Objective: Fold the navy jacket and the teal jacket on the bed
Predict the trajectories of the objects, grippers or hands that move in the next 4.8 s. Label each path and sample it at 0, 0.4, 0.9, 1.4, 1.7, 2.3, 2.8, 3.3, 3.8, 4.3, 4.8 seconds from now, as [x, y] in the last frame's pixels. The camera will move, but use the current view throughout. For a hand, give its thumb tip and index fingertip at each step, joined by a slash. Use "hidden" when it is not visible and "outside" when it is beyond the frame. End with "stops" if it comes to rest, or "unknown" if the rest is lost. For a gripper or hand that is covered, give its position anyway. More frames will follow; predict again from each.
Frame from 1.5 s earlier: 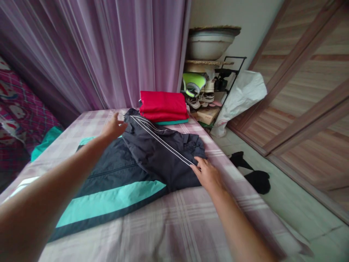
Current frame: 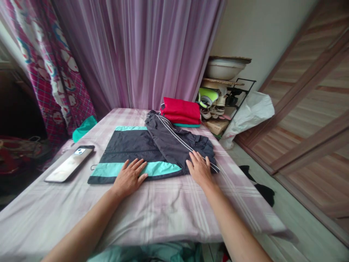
left hand: [148, 174]/[149, 163] [146, 175]/[146, 164] [126, 169]/[126, 162] stops
right hand: [188, 160]/[188, 153] [168, 167]/[169, 158] [169, 166]/[170, 158] unknown

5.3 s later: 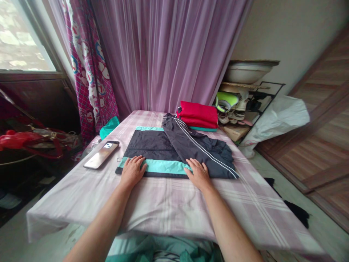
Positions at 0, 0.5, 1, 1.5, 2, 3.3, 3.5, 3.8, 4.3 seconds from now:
right hand: [186, 168]/[185, 161] [187, 167]/[185, 160] [211, 164]/[210, 159] [213, 164]/[210, 160] [213, 167]/[210, 163] [196, 166]/[196, 160] stops

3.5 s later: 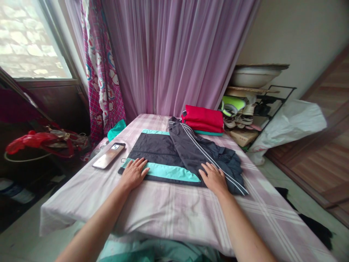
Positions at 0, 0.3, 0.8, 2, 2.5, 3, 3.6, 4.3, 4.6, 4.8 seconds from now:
right hand: [201, 170]/[201, 164] [202, 171]/[201, 165] [202, 171]/[201, 166] [202, 169]/[201, 163] [203, 170]/[202, 165] [208, 171]/[207, 166] stops

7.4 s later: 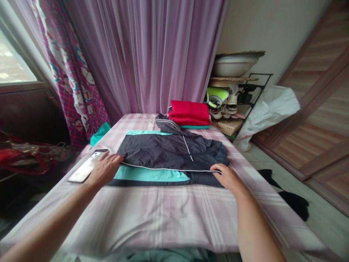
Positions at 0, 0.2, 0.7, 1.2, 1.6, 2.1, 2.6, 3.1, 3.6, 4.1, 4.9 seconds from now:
navy jacket with teal panels: [169, 155] [165, 156] [161, 157] [161, 158] [161, 158] [161, 158] [161, 158] [161, 158] [161, 158] [163, 151] [163, 153]
left hand: [118, 164]/[124, 162] [115, 168]/[123, 165] [120, 164]/[127, 163] [143, 164]/[141, 156] [144, 164]/[142, 156] [144, 164]/[141, 156] [139, 163]/[141, 162] [136, 165]/[138, 164] [135, 152]/[131, 159] [134, 134]/[135, 132] [123, 144]/[127, 146]
right hand: [216, 172]/[210, 172] [217, 173]/[210, 171] [202, 159]/[195, 153] [159, 166]/[162, 158] [204, 175]/[202, 166] [172, 160]/[172, 150] [175, 165]/[174, 161] [177, 165]/[174, 162] [182, 144]/[180, 145] [173, 125]/[176, 125] [185, 135]/[186, 137]

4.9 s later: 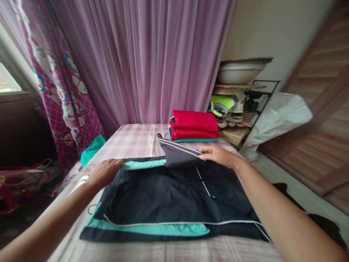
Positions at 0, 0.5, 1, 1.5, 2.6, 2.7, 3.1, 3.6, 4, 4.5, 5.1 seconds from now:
navy jacket with teal panels: [174, 195] [178, 200] [188, 202] [179, 207] [176, 209] [176, 207] [177, 198] [179, 199] [177, 198] [177, 198] [179, 192]
left hand: [118, 169]/[123, 169] [141, 168]/[151, 159] [166, 173]/[165, 175] [148, 190]/[143, 196] [169, 198]/[163, 204] [169, 192]/[165, 195] [178, 171]/[178, 168] [176, 178]/[177, 168] [175, 179]/[177, 169] [176, 179]/[175, 170] [146, 161]/[142, 162]
right hand: [198, 159]/[199, 161] [207, 192]/[197, 188] [209, 188]/[197, 180] [215, 168]/[211, 167] [202, 171]/[207, 171] [202, 170]/[207, 171] [206, 172]/[207, 175] [218, 163]/[219, 170] [222, 166]/[219, 170] [223, 168]/[224, 170] [221, 153]/[219, 154]

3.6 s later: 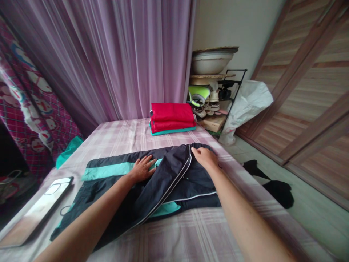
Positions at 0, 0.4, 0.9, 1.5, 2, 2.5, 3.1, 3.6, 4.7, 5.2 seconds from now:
navy jacket with teal panels: [153, 186] [153, 187] [153, 187] [155, 184] [155, 185] [154, 184] [152, 185] [149, 185] stops
left hand: [156, 169]/[157, 160] [155, 170]/[157, 160] [155, 169]/[155, 161] [125, 157]/[122, 159] [124, 157]/[121, 157] [123, 157]/[120, 154] [131, 165]/[133, 158] [119, 182]/[122, 180] [91, 210]/[102, 203] [107, 248]/[114, 220]
right hand: [192, 149]/[194, 155] [196, 152]/[195, 156] [197, 153]/[199, 155] [196, 140]/[195, 141] [205, 135]/[204, 135] [195, 142]/[192, 142] [178, 151]/[181, 145] [188, 171]/[183, 171] [169, 185]/[167, 185] [166, 180]/[166, 182]

